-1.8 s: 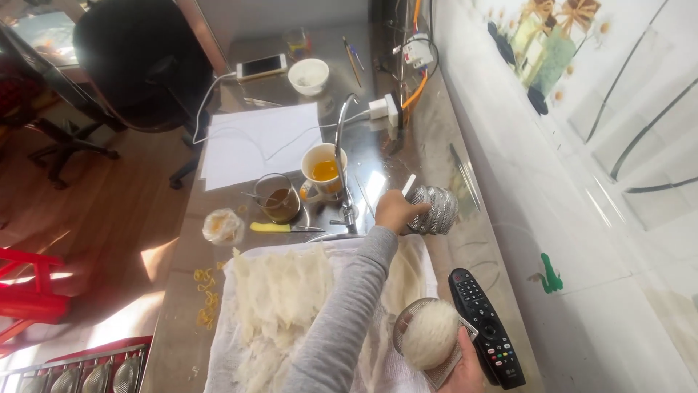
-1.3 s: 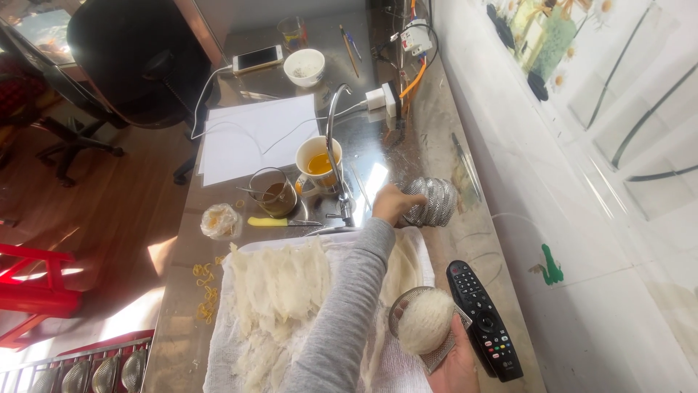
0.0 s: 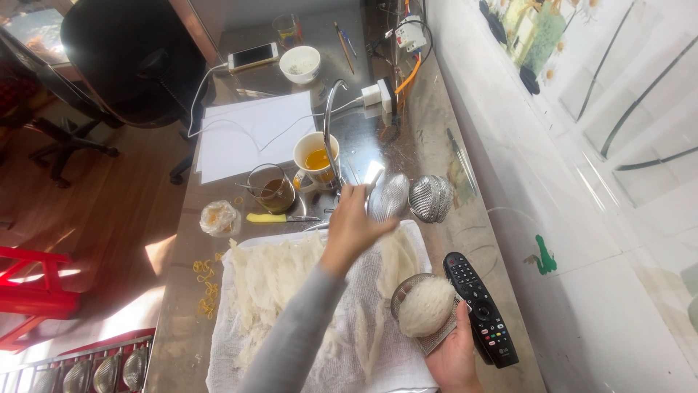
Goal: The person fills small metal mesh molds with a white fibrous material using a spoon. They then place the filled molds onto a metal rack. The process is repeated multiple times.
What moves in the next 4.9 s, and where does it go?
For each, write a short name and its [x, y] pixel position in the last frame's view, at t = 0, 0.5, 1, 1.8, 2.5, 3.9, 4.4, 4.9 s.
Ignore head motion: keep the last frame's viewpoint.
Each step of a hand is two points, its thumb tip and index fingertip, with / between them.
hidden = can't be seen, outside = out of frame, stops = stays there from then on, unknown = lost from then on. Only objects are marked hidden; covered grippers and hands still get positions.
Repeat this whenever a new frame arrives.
metal mesh mold with square base, filled with white fiber: [425, 307] [399, 325] [379, 333] [388, 329] [424, 330] outside outside outside
oval metal mesh cover: [384, 200] [388, 335] [369, 340] [381, 331] [418, 331] outside outside outside
metal tweezers: hidden [368, 313] [355, 333] [303, 339] [194, 239] [286, 371] [286, 369] [286, 357]
left hand: [398, 221]/[374, 195] [392, 363]/[373, 314] [376, 371]/[352, 322] [320, 354]/[313, 324] [204, 251]/[208, 252] [276, 373]/[275, 367] [275, 376]/[275, 369] [276, 364]/[274, 359]
right hand: [464, 300]/[429, 282] [430, 321]/[392, 301] [396, 333]/[375, 312] [386, 326]/[383, 307] [428, 328]/[431, 314] outside/[288, 386] outside/[298, 389] outside

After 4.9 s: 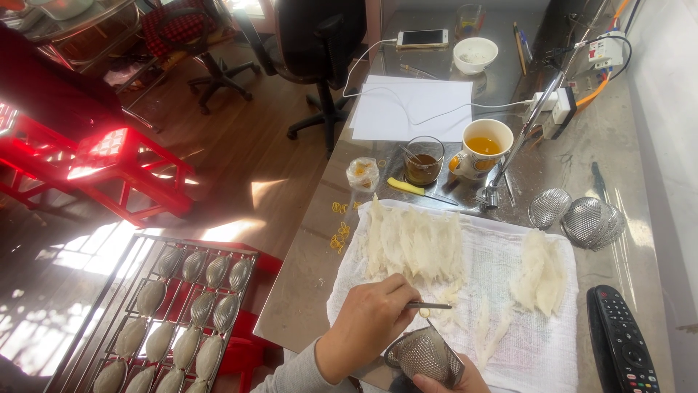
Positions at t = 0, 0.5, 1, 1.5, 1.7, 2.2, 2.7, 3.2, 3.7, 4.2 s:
metal mesh mold with square base, filled with white fiber: [425, 358] [429, 353] [452, 310] [479, 284] [475, 285] [460, 306] [459, 322] [439, 368] [430, 365] [426, 362]
oval metal mesh cover: [424, 357] [425, 350] [450, 305] [477, 284] [473, 283] [459, 301] [457, 322] [436, 371] [429, 366] [422, 363]
metal tweezers: [425, 306] [432, 324] [406, 322] [404, 322] [405, 316] [403, 304] [374, 294] hidden hidden hidden
yellow rubber band: hidden hidden [455, 303] [475, 294] [468, 299] [452, 315] [462, 312] [438, 364] [425, 358] hidden
left hand: [414, 308]/[414, 303] [420, 321]/[423, 316] [431, 333]/[416, 342] [430, 328]/[431, 343] [430, 319]/[432, 325] [421, 308]/[421, 311] [373, 309]/[388, 308] [411, 314]/[418, 322] [401, 316]/[413, 323] [398, 315]/[409, 326]
right hand: [413, 375]/[418, 371] [413, 360]/[405, 338] [447, 315]/[442, 301] [497, 277]/[489, 265] [501, 276]/[487, 266] [484, 292]/[457, 275] [459, 329]/[449, 313] [435, 385]/[422, 347] [423, 377]/[415, 331] [431, 358]/[432, 355]

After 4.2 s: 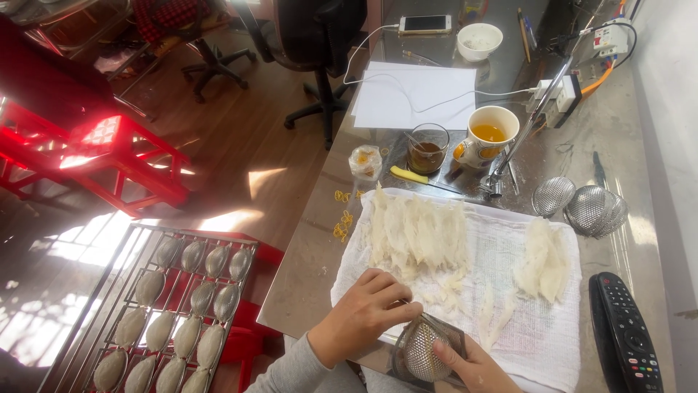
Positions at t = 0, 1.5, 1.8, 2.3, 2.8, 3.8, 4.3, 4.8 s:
metal mesh mold with square base, filled with white fiber: [428, 349] [421, 329] [419, 326] [419, 324] [388, 326] [301, 333] [313, 352] [306, 377]
oval metal mesh cover: [424, 350] [418, 326] [419, 325] [419, 321] [387, 322] [296, 326] hidden hidden
metal tweezers: hidden [393, 311] [391, 309] [371, 313] [352, 317] [296, 337] [314, 337] [312, 383]
left hand: [402, 302]/[413, 313] [386, 310]/[396, 305] [387, 311]/[397, 306] [374, 308]/[389, 304] [356, 318]/[358, 310] [287, 343]/[285, 338] [287, 370]/[290, 367] outside
right hand: [433, 345]/[434, 343] [441, 310]/[420, 302] [451, 308]/[412, 303] [453, 304]/[418, 299] [418, 297]/[387, 301] [316, 333]/[307, 344] [295, 363]/[293, 357] outside

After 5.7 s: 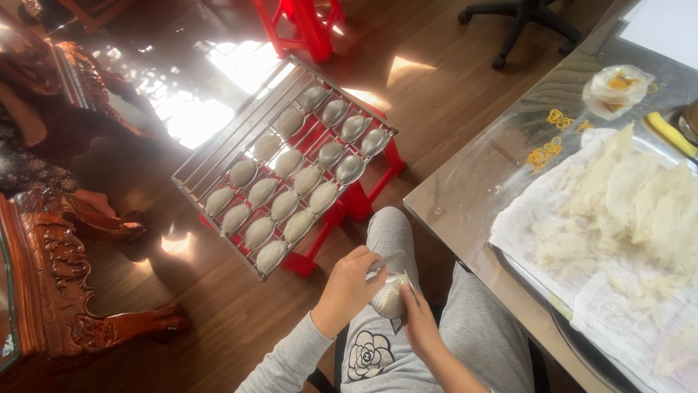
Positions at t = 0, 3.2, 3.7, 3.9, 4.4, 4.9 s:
metal mesh mold with square base, filled with white fiber: [390, 297] [311, 139] stops
oval metal mesh cover: [388, 298] [311, 139] stops
metal tweezers: [385, 261] [274, 123] [267, 118] [268, 105] [389, 171] outside
metal mesh mold with square base, filled with white fiber: [290, 121] [290, 121] [288, 113] [291, 95] [439, 181] [693, 354]
left hand: [386, 268]/[384, 269] [274, 123]/[276, 138] [270, 124]/[277, 124] [271, 119]/[280, 108] [405, 173]/[406, 180] outside
right hand: [404, 285]/[392, 275] [498, 172]/[494, 185] unknown

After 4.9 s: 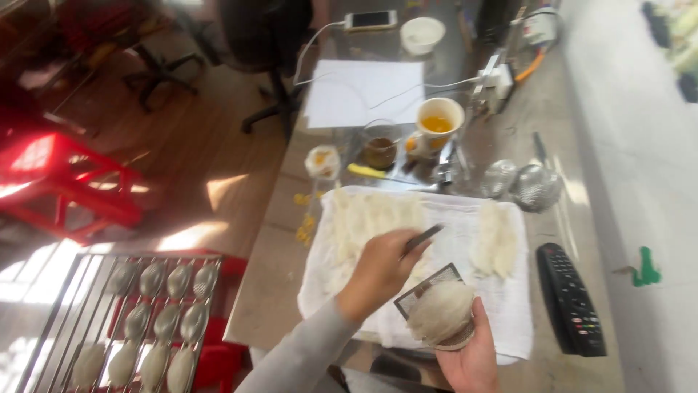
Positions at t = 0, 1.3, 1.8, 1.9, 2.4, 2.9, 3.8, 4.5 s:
oval metal mesh cover: [498, 179] [494, 188] [406, 306] [393, 310] [381, 302] stops
metal tweezers: [420, 239] [473, 194] [395, 322] [383, 327] [382, 323] [398, 305] [415, 329] [401, 319]
metal mesh mold with square base, filled with white fiber: [440, 311] [491, 299] [489, 299] [480, 299] [465, 297] [466, 297] [459, 297] [453, 297]
left hand: [428, 242]/[419, 256] [490, 213]/[474, 179] [405, 332]/[393, 290] [396, 337]/[380, 296] [394, 325]/[383, 303] [412, 309]/[417, 334] [427, 332]/[429, 325] [409, 319]/[416, 319]
right hand: [477, 297]/[442, 282] [515, 303]/[496, 282] [522, 298]/[498, 275] [506, 301]/[492, 276] [502, 297]/[476, 272] [498, 298]/[476, 274] [485, 301]/[470, 278] [473, 302]/[462, 280]

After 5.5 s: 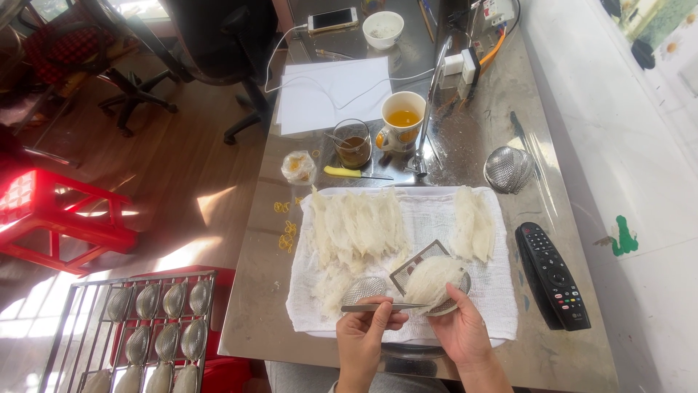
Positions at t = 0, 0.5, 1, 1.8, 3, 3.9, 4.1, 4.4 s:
metal tweezers: [380, 308] [380, 310] [352, 313] [352, 285] [339, 306] [345, 285] [349, 283] [344, 279]
metal mesh mold with square base, filled with white fiber: [433, 281] [433, 281] [432, 284] [421, 292] [468, 278] [463, 276] [455, 274] [452, 275]
left hand: [388, 305]/[393, 302] [387, 308]/[393, 305] [358, 310]/[364, 307] [360, 282]/[366, 275] [354, 305]/[354, 295] [353, 286]/[353, 276] [355, 285]/[359, 275] [353, 280]/[353, 271]
right hand: [448, 284]/[435, 266] [474, 277]/[440, 260] [471, 278]/[438, 261] [456, 284]/[419, 269] [490, 281]/[481, 253] [490, 274]/[479, 256] [481, 270]/[466, 254] [476, 273]/[469, 254]

